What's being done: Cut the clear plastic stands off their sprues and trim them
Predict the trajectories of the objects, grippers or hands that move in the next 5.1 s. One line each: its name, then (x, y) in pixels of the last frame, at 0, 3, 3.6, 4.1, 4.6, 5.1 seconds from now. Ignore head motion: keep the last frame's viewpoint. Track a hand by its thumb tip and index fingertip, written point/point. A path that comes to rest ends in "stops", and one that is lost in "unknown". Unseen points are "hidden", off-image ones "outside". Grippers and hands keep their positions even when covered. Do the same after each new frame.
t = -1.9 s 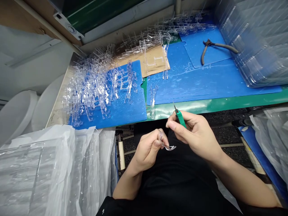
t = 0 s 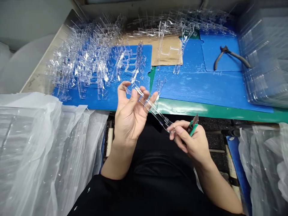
green utility knife: (194, 127) (196, 72) (196, 72) (203, 84) (178, 112) (157, 130)
clear plastic stand: (158, 91) (158, 91) (155, 100) (123, 108) (104, 117) (124, 131)
left hand: (136, 88)/(131, 83) (192, 65)/(186, 59) (165, 85)/(160, 86) (134, 77)/(137, 77) (122, 86)/(126, 86) (134, 131)/(138, 129)
right hand: (174, 126)/(167, 130) (217, 61)/(228, 56) (209, 61)/(219, 58) (201, 78)/(196, 77) (179, 106)/(171, 102) (158, 132)/(147, 127)

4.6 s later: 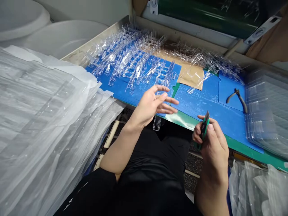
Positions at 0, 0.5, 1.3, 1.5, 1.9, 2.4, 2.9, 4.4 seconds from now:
green utility knife: (205, 127) (188, 135) (188, 134) (187, 128) (181, 136) (182, 135) (194, 127) (183, 143)
clear plastic stand: (158, 111) (163, 129) (164, 132) (164, 133) (165, 135) (166, 135) (157, 116) (162, 128)
left hand: (171, 92)/(168, 92) (166, 130)/(172, 130) (169, 132)/(173, 133) (173, 136)/(175, 136) (172, 135)/(173, 142) (173, 133)/(174, 142) (161, 108)/(172, 111) (174, 130)/(170, 131)
right hand: (207, 123)/(199, 117) (188, 138)/(183, 131) (186, 134)/(183, 128) (187, 130)/(181, 124) (187, 141)/(180, 126) (188, 141)/(182, 125) (185, 127)/(184, 120) (188, 144)/(181, 134)

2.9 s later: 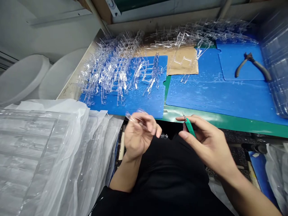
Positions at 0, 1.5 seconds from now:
green utility knife: (189, 127) (179, 149)
clear plastic stand: (145, 125) (158, 137)
left hand: (135, 123)/(150, 121) (161, 139)/(160, 141)
right hand: (176, 131)/(175, 122) (181, 153)/(171, 142)

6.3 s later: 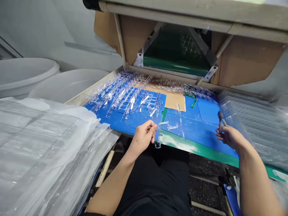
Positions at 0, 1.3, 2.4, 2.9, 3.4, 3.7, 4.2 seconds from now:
gray-handled cutting pliers: (222, 125) (175, 161) (196, 167) (205, 171) (180, 160) (176, 160) (176, 159)
clear plastic stand: (158, 128) (168, 141) (170, 124) stops
clear plastic stand: (181, 122) (196, 144) (206, 135) (210, 133) (180, 142) (175, 143) (175, 143)
clear plastic sprue: (169, 126) (182, 145) (197, 135) (222, 134) (191, 143) (186, 142) (187, 144)
left hand: (159, 125)/(155, 133) (170, 138)/(165, 145) (186, 119)/(180, 117) (212, 135)/(213, 131) (189, 139)/(179, 141) (182, 139)/(173, 141) (182, 140)/(173, 143)
right hand: (215, 123)/(213, 128) (171, 165)/(171, 170) (200, 168)/(195, 175) (212, 178)/(204, 183) (183, 164)/(181, 168) (177, 164)/(175, 168) (177, 163)/(176, 168)

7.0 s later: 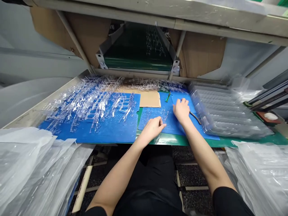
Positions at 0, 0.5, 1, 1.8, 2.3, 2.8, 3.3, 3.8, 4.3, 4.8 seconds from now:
green utility knife: (168, 97) (164, 110) (156, 128) (153, 154) (159, 145) (154, 152) (156, 156) (159, 152) (166, 146) (164, 142)
clear plastic stand: (160, 129) (135, 141) (134, 146) (138, 150) (142, 153) (146, 154) (148, 158) (150, 157) (153, 160) (150, 161)
left hand: (165, 125)/(161, 127) (138, 144)/(140, 139) (134, 147)/(136, 146) (140, 151)/(142, 150) (144, 154)/(146, 152) (143, 154)/(148, 160) (146, 157)/(149, 164) (148, 156)/(151, 163) (150, 161)/(153, 168) (150, 160)/(152, 168)
right hand: (173, 105)/(178, 101) (163, 111)/(167, 109) (156, 134)/(156, 134) (154, 158)/(152, 155) (160, 150)/(160, 149) (157, 158)/(151, 152) (159, 162)/(152, 159) (161, 156)/(156, 156) (154, 152)/(155, 153) (153, 146)/(161, 154)

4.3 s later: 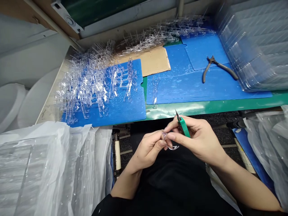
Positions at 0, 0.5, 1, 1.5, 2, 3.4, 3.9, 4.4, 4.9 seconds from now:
green utility knife: (183, 125) (180, 120) (179, 126) (178, 126) (177, 134) (146, 125) (161, 114) (167, 109) (166, 107)
clear plastic stand: (168, 141) (164, 142) (141, 125) (143, 121) (154, 132) hidden hidden hidden hidden
left hand: (164, 142)/(170, 148) (163, 142)/(168, 148) (132, 120)/(129, 112) (124, 122)/(107, 111) (158, 133)/(153, 130) outside unknown
right hand: (166, 134)/(168, 134) (163, 125)/(177, 133) (163, 127)/(165, 127) (162, 128)/(168, 130) (164, 133)/(165, 136) (135, 131)/(139, 129) (150, 115)/(153, 118) (154, 113)/(159, 113) (165, 106)/(168, 102)

